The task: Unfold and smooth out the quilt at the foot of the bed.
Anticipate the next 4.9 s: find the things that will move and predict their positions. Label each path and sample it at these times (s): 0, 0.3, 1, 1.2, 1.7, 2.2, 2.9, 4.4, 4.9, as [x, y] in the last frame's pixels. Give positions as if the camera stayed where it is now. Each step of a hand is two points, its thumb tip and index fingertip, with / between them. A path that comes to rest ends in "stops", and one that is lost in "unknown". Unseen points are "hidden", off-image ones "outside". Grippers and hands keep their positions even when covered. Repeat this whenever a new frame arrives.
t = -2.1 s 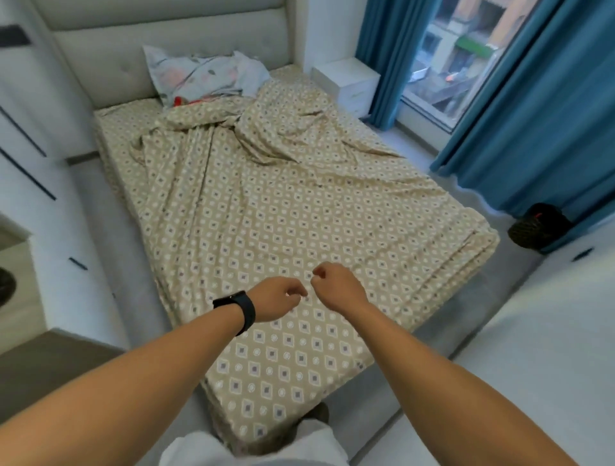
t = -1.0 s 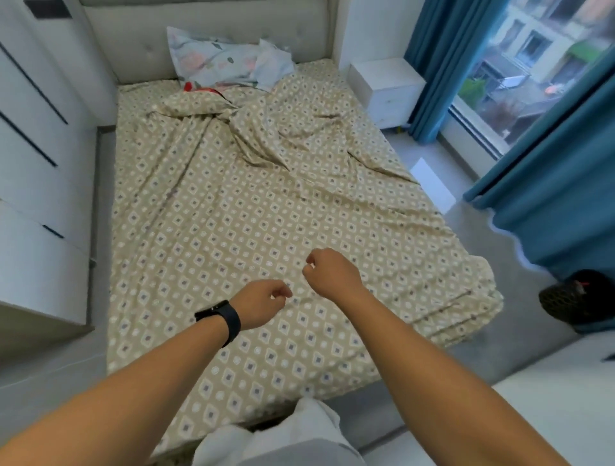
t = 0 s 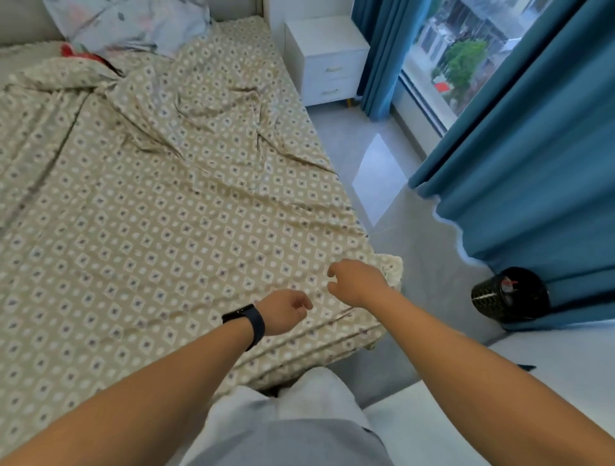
beige diamond-patterned quilt: [163, 221] [163, 221] [163, 221] [163, 221] [163, 221] [260, 279] [263, 290] [229, 226] [229, 226]
left hand: [302, 307]/[310, 307] [349, 270]/[352, 274] [379, 270]/[382, 272] [379, 289]/[383, 289] [422, 311]/[422, 304] [385, 328]/[386, 323] [403, 346]/[403, 348] [386, 237]/[380, 236] [347, 193]/[345, 194]
right hand: [330, 281]/[328, 270] [359, 266]/[355, 259] [402, 236]/[389, 235] [402, 246]/[390, 248] [400, 282]/[401, 278] [387, 320]/[382, 312] [393, 327]/[388, 326] [373, 214]/[364, 215] [338, 164]/[333, 167]

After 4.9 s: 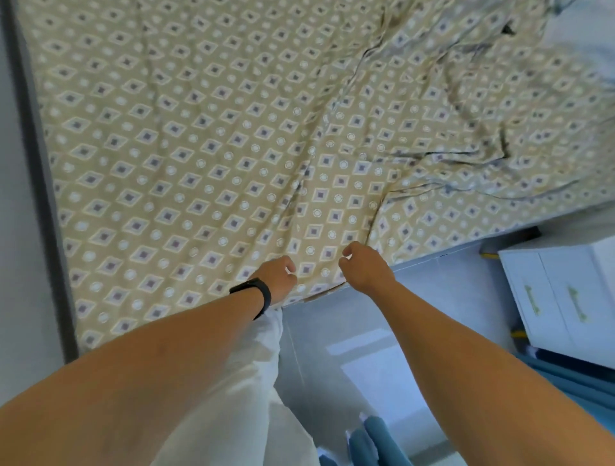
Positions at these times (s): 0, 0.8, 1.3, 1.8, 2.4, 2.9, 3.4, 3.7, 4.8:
beige diamond-patterned quilt: [269, 106] [291, 136] [313, 134] [337, 174] [365, 171] [382, 121] [420, 117] [425, 76] [359, 66]
left hand: [290, 274]/[294, 272] [384, 205]/[361, 195] [407, 221]/[403, 221] [453, 282]/[443, 283] [463, 298]/[458, 293] [505, 218]/[501, 220] [522, 185]/[510, 182] [575, 170]/[576, 171] outside
right hand: [343, 257]/[344, 251] [395, 185]/[383, 177] [431, 211]/[426, 209] [461, 262]/[458, 259] [499, 253]/[484, 244] [539, 187]/[537, 194] [574, 162]/[565, 168] outside/[613, 133] outside

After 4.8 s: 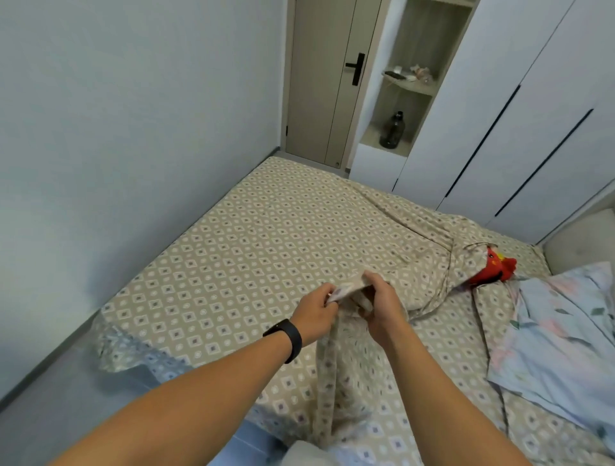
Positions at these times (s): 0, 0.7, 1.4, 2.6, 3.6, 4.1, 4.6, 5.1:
beige diamond-patterned quilt: [298, 259] [259, 203] [152, 182] [288, 235] stops
left hand: [334, 302]/[340, 303] [248, 230]/[254, 231] [62, 247]/[66, 241] [117, 261]/[113, 263] [93, 226]/[95, 231] [92, 194]/[93, 197] [132, 177]/[131, 179] [126, 170]/[123, 173]
right hand: [361, 271]/[352, 281] [289, 199]/[295, 199] [50, 211]/[52, 206] [133, 218]/[133, 219] [110, 217]/[112, 215] [101, 194]/[103, 191] [133, 182]/[135, 180] [105, 187]/[111, 187]

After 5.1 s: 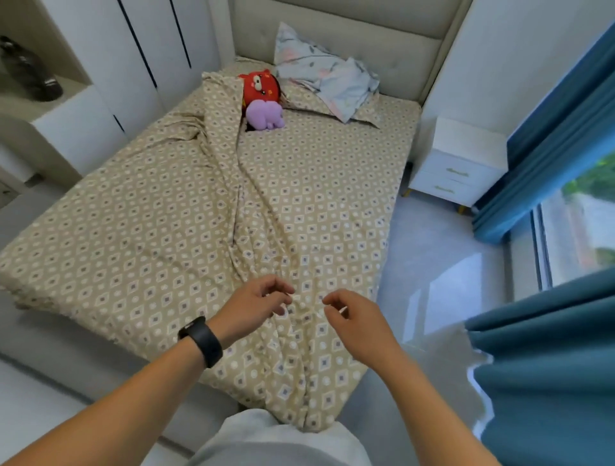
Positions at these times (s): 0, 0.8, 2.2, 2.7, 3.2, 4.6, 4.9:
left hand: [282, 295]/[292, 294] [216, 265]/[221, 267] [12, 209]/[18, 210] outside/[7, 179] outside outside outside
right hand: [328, 306]/[323, 302] [235, 274]/[235, 270] [26, 201]/[34, 201] outside/[8, 175] outside outside outside

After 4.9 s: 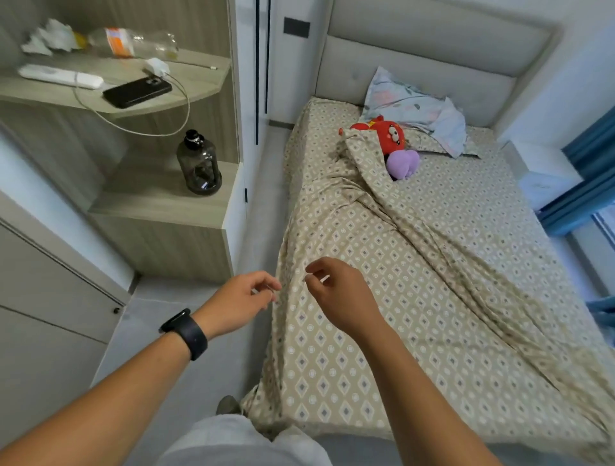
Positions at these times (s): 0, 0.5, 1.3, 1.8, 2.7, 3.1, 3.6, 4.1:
beige diamond-patterned quilt: [404, 298] [404, 298] [404, 298] [404, 298] [396, 173] [400, 159] [414, 183] [406, 224]
left hand: [271, 290]/[281, 290] [240, 251]/[248, 252] [282, 169]/[287, 170] [336, 128]/[340, 131] [354, 127]/[355, 131] [367, 125]/[369, 124] [389, 157]/[395, 153] [358, 191]/[352, 193]
right hand: [308, 272]/[305, 268] [269, 236]/[269, 233] [306, 157]/[308, 170] [356, 126]/[358, 131] [365, 111]/[364, 115] [370, 128]/[368, 130] [399, 153]/[385, 163] [361, 211]/[357, 208]

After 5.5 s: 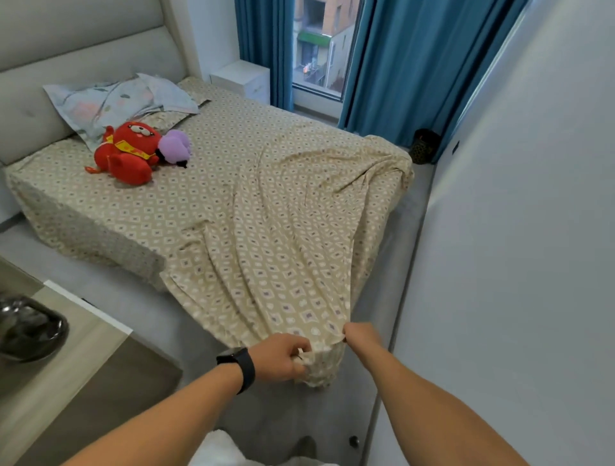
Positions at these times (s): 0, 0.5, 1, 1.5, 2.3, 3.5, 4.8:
beige diamond-patterned quilt: [293, 235] [299, 253] [300, 258] [297, 242] [297, 242] [297, 242] [374, 168]
left hand: [307, 368]/[308, 361] [314, 418]/[308, 409] [333, 449]/[331, 441] [327, 387]/[333, 395] [343, 291]/[350, 295] [392, 189]/[390, 192] [420, 197]/[419, 195]
right hand: [346, 332]/[347, 338] [376, 369]/[373, 378] [387, 384]/[385, 396] [371, 374]/[374, 384] [363, 279]/[366, 281] [403, 171]/[407, 171] [412, 172]/[404, 180]

